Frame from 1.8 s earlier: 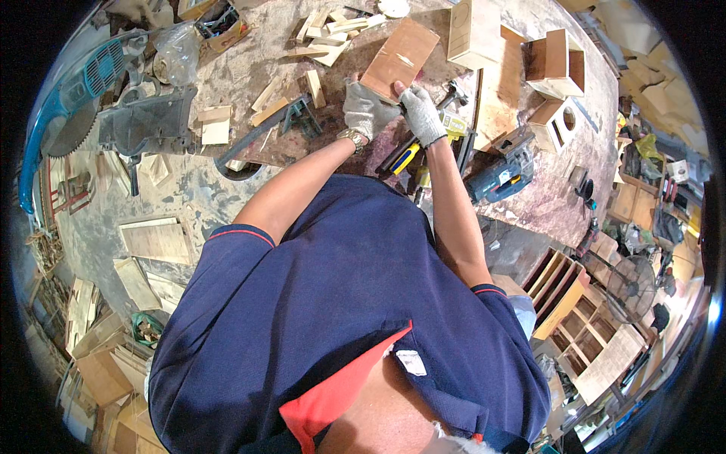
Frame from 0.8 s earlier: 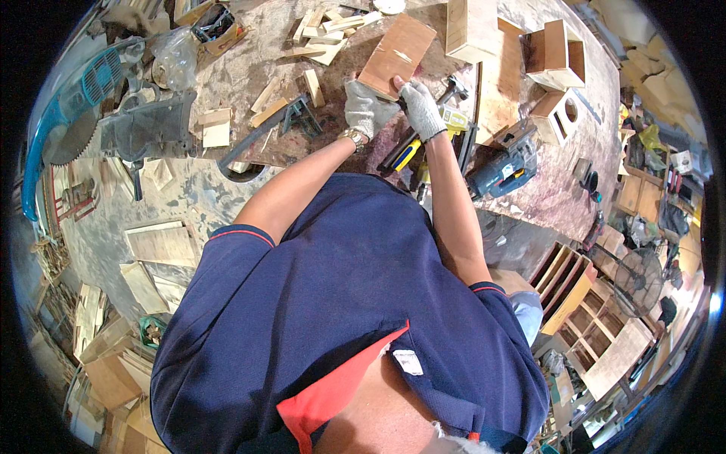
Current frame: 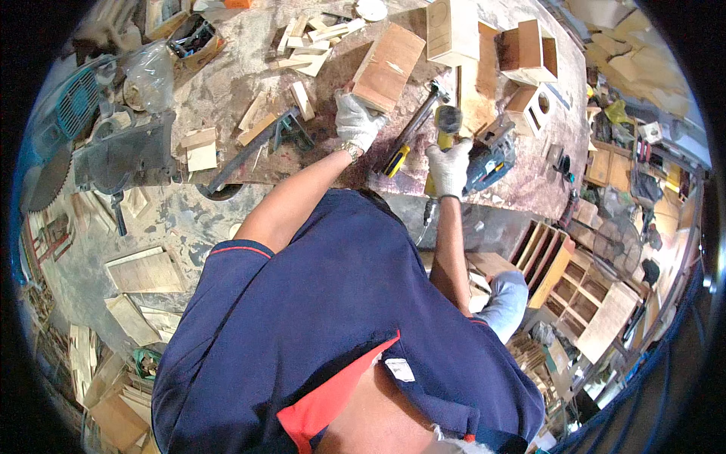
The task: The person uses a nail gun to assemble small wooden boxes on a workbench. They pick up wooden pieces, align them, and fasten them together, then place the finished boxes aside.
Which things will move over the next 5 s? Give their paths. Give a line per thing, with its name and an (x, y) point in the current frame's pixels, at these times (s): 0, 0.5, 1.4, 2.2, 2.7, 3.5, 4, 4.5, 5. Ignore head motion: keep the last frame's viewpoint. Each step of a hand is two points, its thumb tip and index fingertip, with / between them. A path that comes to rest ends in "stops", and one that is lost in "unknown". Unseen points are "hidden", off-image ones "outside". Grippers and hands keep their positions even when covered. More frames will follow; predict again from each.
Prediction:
small open plywood box: (387, 68) (394, 67) (395, 64) (398, 78) (390, 70) (385, 71) (385, 69) (385, 68) (387, 74)
yellow-green nail gun: (445, 142) (416, 131) (401, 124) (478, 168) (468, 178) (462, 142) (450, 130) (437, 129) (442, 142)
left hand: (388, 116)/(351, 86) (385, 109)/(358, 84) (369, 98)/(363, 86) (378, 127)/(366, 119) (405, 115)/(399, 109) (376, 116)/(387, 99) (378, 114)/(384, 101) (377, 116)/(386, 99) (373, 88)/(363, 90)
right hand: (432, 144)/(453, 139) (421, 137)/(432, 112) (404, 129)/(417, 103) (471, 167)/(486, 156) (458, 182)/(469, 173) (458, 148)/(465, 127) (449, 136)/(456, 117) (442, 138)/(446, 112) (435, 149)/(460, 135)

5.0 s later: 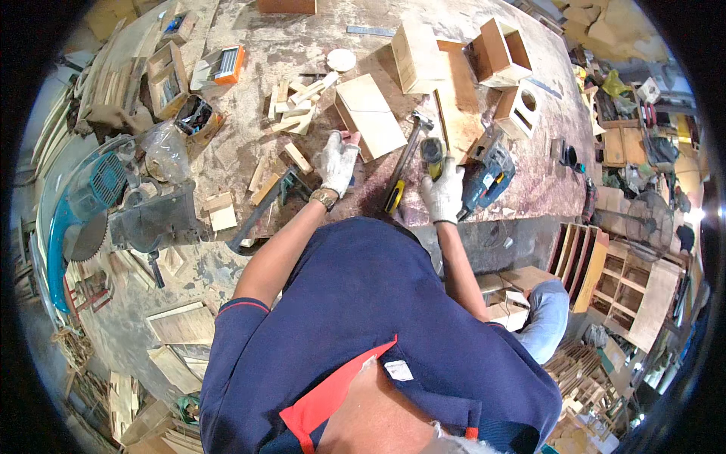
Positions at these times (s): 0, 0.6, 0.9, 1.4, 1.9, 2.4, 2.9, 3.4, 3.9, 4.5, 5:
small open plywood box: (370, 117) (368, 119) (351, 126) (351, 127) (353, 127) (354, 125) (354, 127) (352, 119) (358, 113) (367, 112) (372, 111)
yellow-green nail gun: (432, 168) (415, 182) (414, 176) (422, 170) (403, 167) (385, 176) (436, 157) (423, 174) stops
thin pale wood strip: (259, 173) (259, 173) (259, 173) (259, 173) (259, 173) (259, 173) (259, 173) (259, 173) (252, 162) (346, 137) (355, 136)
left hand: (357, 134)/(351, 137) (364, 127)/(364, 129) (330, 153)/(327, 155) (344, 141)/(325, 152) (349, 141)/(331, 152) (349, 140)/(332, 150) (347, 141)/(329, 152) (341, 136)/(336, 140) (271, 164)/(260, 155) (350, 141)/(350, 130) (356, 140)/(358, 125)
right hand: (429, 177)/(449, 157) (401, 190)/(434, 164) (412, 186)/(434, 170) (424, 179)/(428, 155) (405, 176)/(410, 151) (391, 180)/(395, 155) (428, 169)/(450, 148) (345, 163)/(364, 121) (367, 140)/(386, 119) (372, 156)/(384, 114) (384, 147)/(390, 113)

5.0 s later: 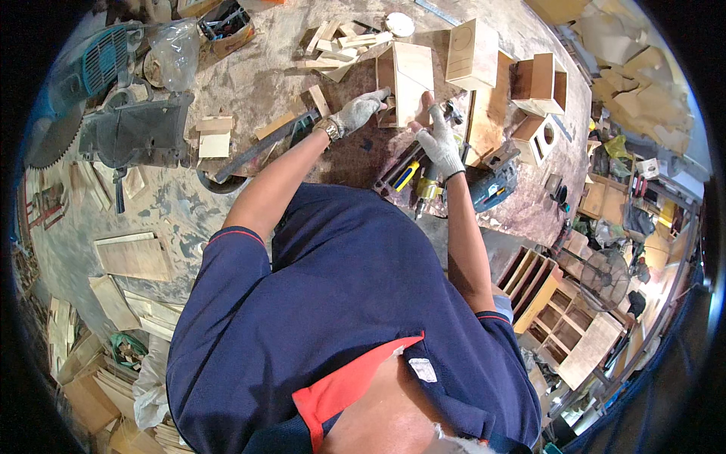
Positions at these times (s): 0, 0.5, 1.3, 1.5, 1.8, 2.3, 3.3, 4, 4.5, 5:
yellow-green nail gun: (440, 168) (440, 168) (440, 168) (440, 168) (440, 168) (440, 168) (441, 166) (469, 150) (437, 140) (446, 144)
left hand: (382, 107)/(387, 92) (389, 132)/(392, 99) (404, 137)/(399, 109) (404, 136)/(401, 110) (406, 136)/(405, 113) (374, 141)/(364, 100) (387, 131)/(381, 111) (387, 132)/(387, 115) stops
right hand: (412, 124)/(429, 94) (413, 125)/(430, 94) (400, 123)/(434, 98) (403, 119)/(435, 94) (406, 116)/(434, 94) (405, 113)/(434, 90) (431, 134)/(455, 125) (463, 156)/(474, 144) (436, 143)/(443, 127) (439, 149)/(452, 132)

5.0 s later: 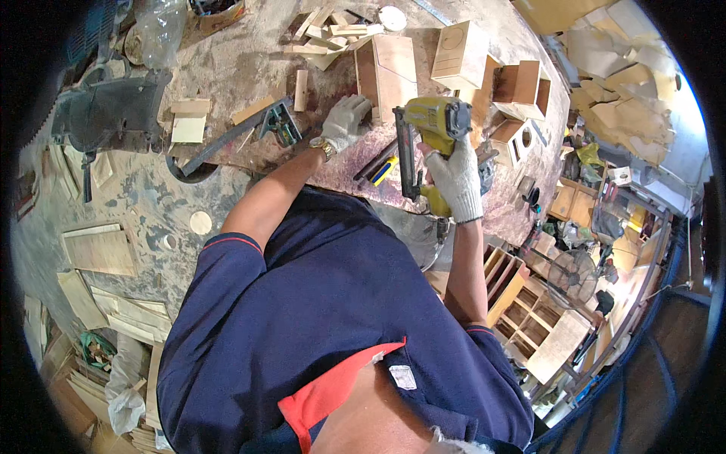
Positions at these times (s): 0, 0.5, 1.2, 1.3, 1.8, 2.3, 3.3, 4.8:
small open plywood box: (387, 77) (367, 109) (360, 109) (359, 110) (364, 109) (358, 137) (357, 148) (415, 119)
yellow-green nail gun: (432, 141) (462, 196) (428, 206) (427, 205) (428, 205) (431, 224) (412, 186) (482, 196)
left hand: (370, 126)/(369, 106) (403, 129)/(378, 126) (390, 134)/(371, 130) (391, 134)/(372, 129) (393, 125)/(386, 115) (376, 120)/(387, 111) (375, 132)/(383, 118) (405, 118)/(419, 103)
right hand: (424, 146)/(437, 129) (450, 194)/(461, 189) (420, 211)/(437, 204) (420, 210)/(437, 202) (420, 211)/(439, 203) (444, 220)/(433, 213) (423, 183)/(414, 174) (471, 195)/(476, 184)

